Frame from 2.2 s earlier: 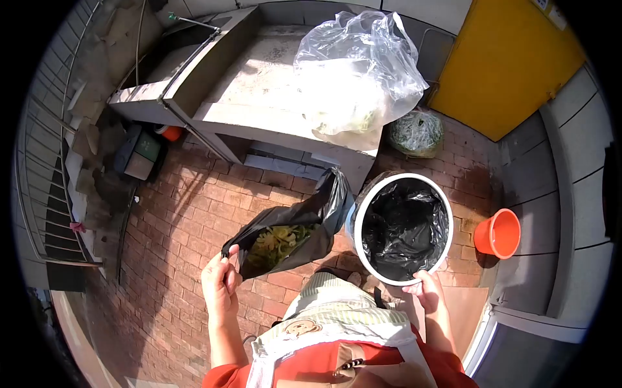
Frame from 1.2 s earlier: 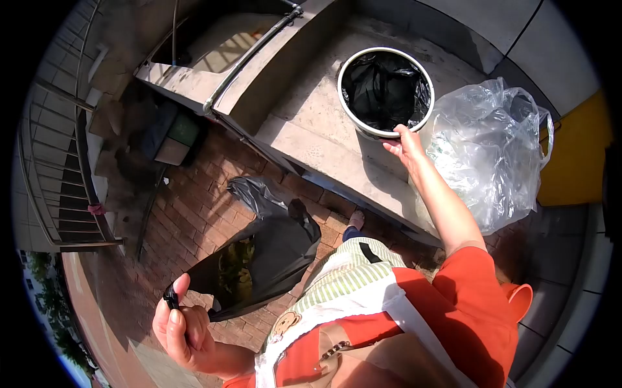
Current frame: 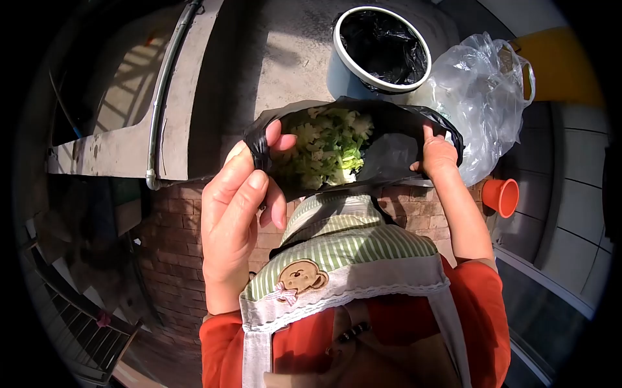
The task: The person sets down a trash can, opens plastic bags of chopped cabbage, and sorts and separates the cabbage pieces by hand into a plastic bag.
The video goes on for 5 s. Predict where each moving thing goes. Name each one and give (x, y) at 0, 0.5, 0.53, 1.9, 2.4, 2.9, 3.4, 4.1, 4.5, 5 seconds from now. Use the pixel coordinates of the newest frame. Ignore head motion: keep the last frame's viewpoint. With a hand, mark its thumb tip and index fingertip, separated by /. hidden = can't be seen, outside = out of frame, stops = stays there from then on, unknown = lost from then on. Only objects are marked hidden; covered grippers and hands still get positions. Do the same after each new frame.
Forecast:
black plastic bag of chopped cabbage: (350, 147) (336, 117) (335, 116) (291, 107) (284, 112) (297, 115) (311, 130) (317, 140) (314, 144) (308, 131)
left hand: (252, 170)/(264, 128) (256, 133)/(255, 111) (253, 132)/(254, 111) (236, 117)/(240, 103) (234, 117)/(234, 101) (243, 126)/(243, 106) (251, 150)/(249, 124) (255, 164)/(251, 136) (258, 171)/(258, 143) (247, 147)/(242, 121)
right hand: (419, 164)/(435, 127) (311, 140)/(295, 113) (313, 140)/(294, 116) (311, 136)/(314, 120) (335, 122)/(332, 123) (341, 118)/(337, 126) (340, 136)/(345, 117) (321, 147)/(326, 123) (312, 145)/(324, 130) (325, 141)/(328, 121)

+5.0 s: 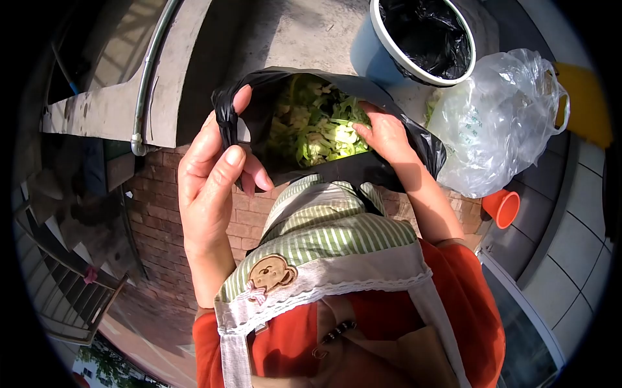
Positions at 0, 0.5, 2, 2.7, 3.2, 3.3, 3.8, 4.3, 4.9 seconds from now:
black plastic bag of chopped cabbage: (327, 129) (316, 125) (307, 132) (315, 135) (339, 148) (347, 147) (335, 137) (319, 112) (313, 109)
left hand: (236, 146)/(237, 101) (228, 144)/(235, 103) (215, 164)/(214, 122) (213, 164)/(215, 119) (237, 178)/(235, 131) (249, 179)/(245, 131) (238, 170)/(238, 119) (191, 70)/(220, 52) (335, 138)/(333, 93)
right hand: (341, 125)/(348, 102) (346, 128)/(340, 123) (333, 118)/(332, 104) (345, 131)/(339, 118) (379, 142)/(375, 133) (384, 141)/(382, 127) (328, 124)/(310, 113) (340, 136)/(348, 114) (322, 141)/(336, 107)

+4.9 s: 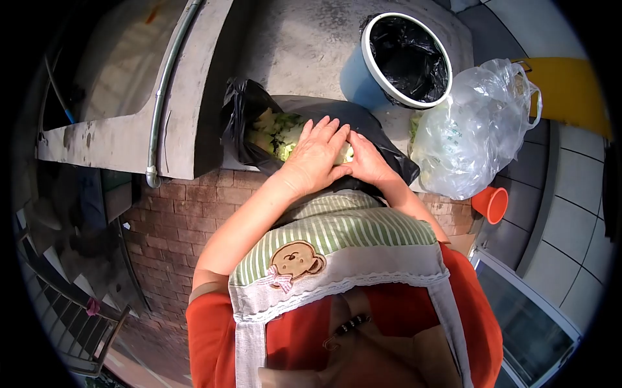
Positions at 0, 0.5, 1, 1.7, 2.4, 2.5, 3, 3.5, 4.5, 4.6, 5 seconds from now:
black plastic bag of chopped cabbage: (311, 138) (311, 138) (328, 136) (327, 136) (324, 139) (323, 140) (310, 132) (325, 135) (319, 144) (316, 144) (311, 145)
handful of pale cabbage pieces: (344, 153) (345, 148) (346, 142) (351, 156) (337, 137) (336, 137) (349, 127) (357, 132) (389, 78) hidden hidden
small clump of cabbage strips: hidden hidden hidden hidden hidden hidden (278, 105) (297, 123) (289, 141) (281, 131) (278, 143)
left hand: (342, 164)/(338, 127) (328, 154)/(321, 140) (340, 154)/(337, 111) (338, 159)/(338, 151) (314, 151)/(315, 144) (315, 153)/(315, 148) (278, 98)/(280, 110) (305, 124)/(300, 133) (292, 143)/(286, 128) (287, 134)/(276, 117) (282, 153)/(272, 129)
right hand: (330, 166)/(339, 137) (354, 155)/(362, 115) (345, 158)/(346, 131) (344, 142)/(335, 146) (329, 129)/(324, 130) (328, 126)/(327, 125) (347, 116)/(344, 120) (373, 124)/(352, 120) (389, 79)/(392, 67) (396, 63)/(400, 53) (299, 150)/(291, 134)

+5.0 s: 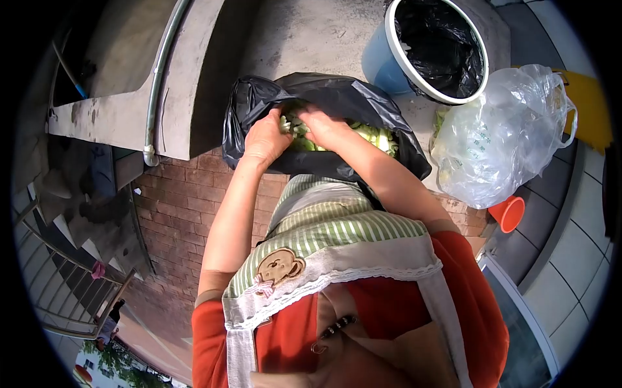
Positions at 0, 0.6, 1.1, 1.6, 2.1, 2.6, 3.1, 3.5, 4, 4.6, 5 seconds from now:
handful of leafy cabbage pieces: hidden (319, 124) (444, 36) hidden hidden hidden hidden hidden hidden hidden hidden
bunch of chopped cabbage pieces: hidden hidden hidden hidden (310, 139) (310, 132) (314, 131) (331, 144) (342, 150) (345, 148) (340, 151)
small clump of cabbage strips: (285, 124) (287, 127) (289, 140) (288, 144) (281, 139) hidden hidden hidden hidden hidden hidden
left hand: (288, 136)/(280, 108) (291, 138)/(289, 117) (295, 174)/(291, 144) (283, 151)/(286, 136) (287, 151)/(283, 134) (306, 140)/(297, 121) (320, 147)/(299, 119) (332, 154)/(321, 127) (319, 142)/(332, 140) (320, 139)/(337, 142) (317, 142)/(341, 143)
right hand: (309, 132)/(302, 114) (327, 134)/(319, 121) (432, 47)/(450, 33) (343, 106)/(349, 109) (316, 139)/(328, 138) (330, 120)/(324, 123) (317, 130)/(316, 119) (352, 112)/(344, 115) (362, 163)/(351, 130) (360, 126)/(354, 128) (354, 121)/(347, 131)

